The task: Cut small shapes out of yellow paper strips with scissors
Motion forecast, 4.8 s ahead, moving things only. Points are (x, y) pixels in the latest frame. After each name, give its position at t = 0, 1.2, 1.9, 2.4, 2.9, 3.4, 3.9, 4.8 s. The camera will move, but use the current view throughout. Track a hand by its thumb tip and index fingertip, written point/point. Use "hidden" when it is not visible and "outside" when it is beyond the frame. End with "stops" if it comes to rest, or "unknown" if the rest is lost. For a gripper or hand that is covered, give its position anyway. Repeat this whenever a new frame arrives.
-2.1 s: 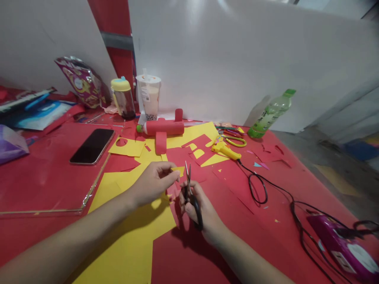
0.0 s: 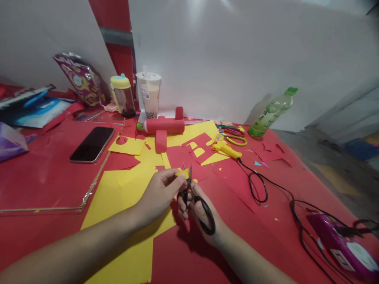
black-handled scissors: (191, 195) (192, 193) (192, 193) (191, 193) (190, 194) (188, 197) (184, 198) (188, 199)
small yellow paper piece: (183, 174) (183, 173) (183, 172) (181, 172) (180, 172) (176, 172) (172, 173) (175, 209)
left hand: (187, 176)/(185, 189) (187, 174)/(185, 188) (185, 173)/(183, 187) (186, 174)/(183, 186) (183, 174)/(176, 185) (180, 176)/(171, 185) (172, 179)/(163, 189) (168, 210)/(162, 211)
right hand: (198, 202)/(184, 195) (199, 202)/(186, 196) (200, 204)/(186, 197) (198, 205)/(183, 196) (196, 206)/(182, 197) (191, 210)/(181, 198) (177, 219)/(179, 201) (172, 214)/(182, 196)

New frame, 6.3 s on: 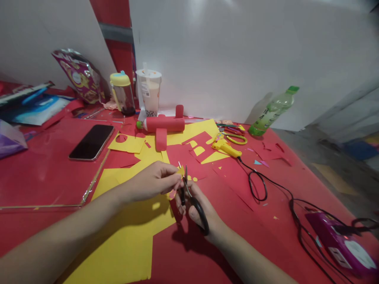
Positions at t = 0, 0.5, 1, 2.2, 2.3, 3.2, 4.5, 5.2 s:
black-handled scissors: (188, 193) (189, 193) (190, 193) (191, 192) (191, 192) (189, 197) (184, 201) (188, 196)
small yellow paper piece: (181, 172) (184, 173) (185, 172) (184, 171) (184, 171) (180, 174) (170, 178) (175, 207)
left hand: (181, 177)/(173, 192) (184, 178)/(178, 193) (185, 178)/(177, 193) (187, 176)/(182, 194) (187, 176)/(181, 194) (181, 180)/(169, 194) (169, 185)/(154, 191) (165, 211)/(159, 218)
right hand: (191, 211)/(179, 192) (196, 208)/(180, 194) (198, 208)/(182, 195) (197, 203)/(184, 195) (197, 203)/(185, 195) (194, 210)/(180, 197) (174, 220)/(178, 201) (171, 214)/(181, 192)

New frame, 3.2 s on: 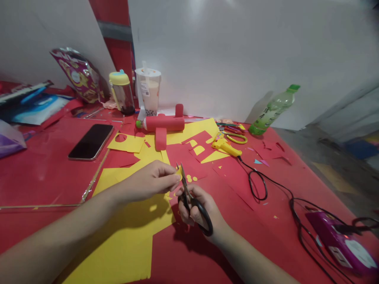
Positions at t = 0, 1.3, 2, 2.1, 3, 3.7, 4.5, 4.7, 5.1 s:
black-handled scissors: (188, 196) (183, 201) (188, 196) (187, 196) (203, 182) (187, 192) stops
small yellow paper piece: (179, 174) (169, 177) (174, 207) (174, 209) (188, 186) (180, 170) (183, 174) stops
left hand: (180, 179)/(169, 194) (168, 185)/(153, 190) (164, 211)/(158, 217) (164, 212)/(158, 219) (188, 190)/(182, 202) (179, 175)/(176, 188) (181, 178)/(179, 192) stops
right hand: (193, 209)/(179, 196) (173, 219)/(177, 201) (170, 213)/(181, 192) (169, 215)/(180, 193) (189, 186)/(199, 176) (190, 211)/(177, 186) (193, 209)/(178, 191) stops

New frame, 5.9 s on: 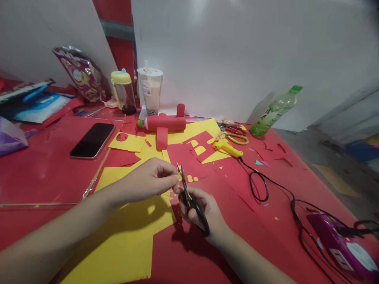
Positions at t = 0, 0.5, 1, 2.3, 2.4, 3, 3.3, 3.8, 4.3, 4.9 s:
black-handled scissors: (188, 196) (185, 199) (195, 192) (199, 185) (194, 190) (188, 196) stops
small yellow paper piece: (180, 176) (175, 178) (177, 204) (182, 187) (181, 175) (183, 179) (184, 179) (184, 180) (183, 180) (180, 181)
left hand: (177, 182)/(174, 194) (173, 183)/(164, 194) (169, 205)/(163, 211) (179, 189)/(167, 197) (178, 181)/(168, 191) (178, 183)/(175, 193) (179, 183)/(175, 194) (181, 181)/(178, 193) (180, 182)/(178, 194) (176, 184)/(174, 198)
right hand: (190, 214)/(175, 193) (178, 217)/(175, 195) (177, 207)/(186, 188) (185, 191)/(191, 179) (184, 197)/(185, 183) (189, 215)/(178, 194) (191, 213)/(178, 195) (194, 211)/(179, 196) (195, 215)/(178, 199) (189, 218)/(175, 198)

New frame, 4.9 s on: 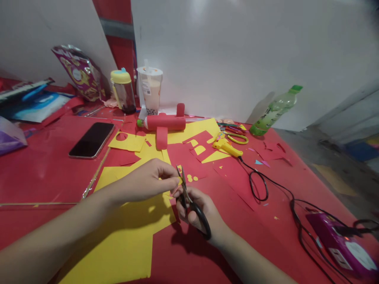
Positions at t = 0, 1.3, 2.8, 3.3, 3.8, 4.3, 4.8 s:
black-handled scissors: (187, 198) (188, 196) (192, 199) (194, 197) (199, 190) (191, 197) (191, 197)
small yellow paper piece: (180, 181) (175, 184) hidden (180, 196) (186, 178) stops
left hand: (175, 184)/(174, 197) (171, 186)/(161, 194) (182, 196)/(179, 205) (173, 196)/(174, 205) (183, 177)/(181, 184) (181, 177)/(180, 185) (182, 180)/(180, 189)
right hand: (189, 217)/(175, 198) (177, 207)/(179, 193) (181, 202)/(185, 190) (182, 197)/(187, 187) (184, 193)/(191, 184) (185, 211)/(178, 195) (188, 211)/(179, 193)

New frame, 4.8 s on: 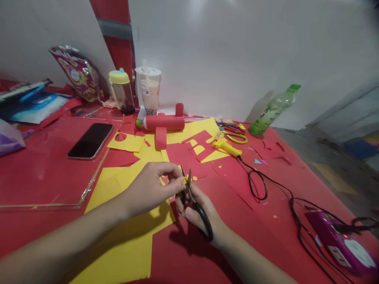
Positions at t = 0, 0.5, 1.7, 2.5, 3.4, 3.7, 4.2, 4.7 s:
black-handled scissors: (190, 197) (191, 197) (189, 198) (185, 203) (205, 187) (204, 187) (192, 197) (197, 191)
small yellow paper piece: (185, 181) (186, 182) (182, 182) (176, 184) (187, 194) (187, 192) (183, 185) (180, 179)
left hand: (181, 180)/(179, 189) (184, 179)/(182, 190) (178, 180)/(179, 190) (171, 182)/(168, 190) (182, 191)/(181, 202) (184, 188)/(181, 200) (180, 198)/(178, 203) (180, 178)/(176, 183)
right hand: (187, 211)/(178, 193) (189, 209)/(179, 195) (182, 212)/(178, 200) (174, 214)/(176, 203) (187, 192)/(196, 181) (185, 191)/(195, 179) (179, 201)/(185, 187) (183, 194)/(188, 183)

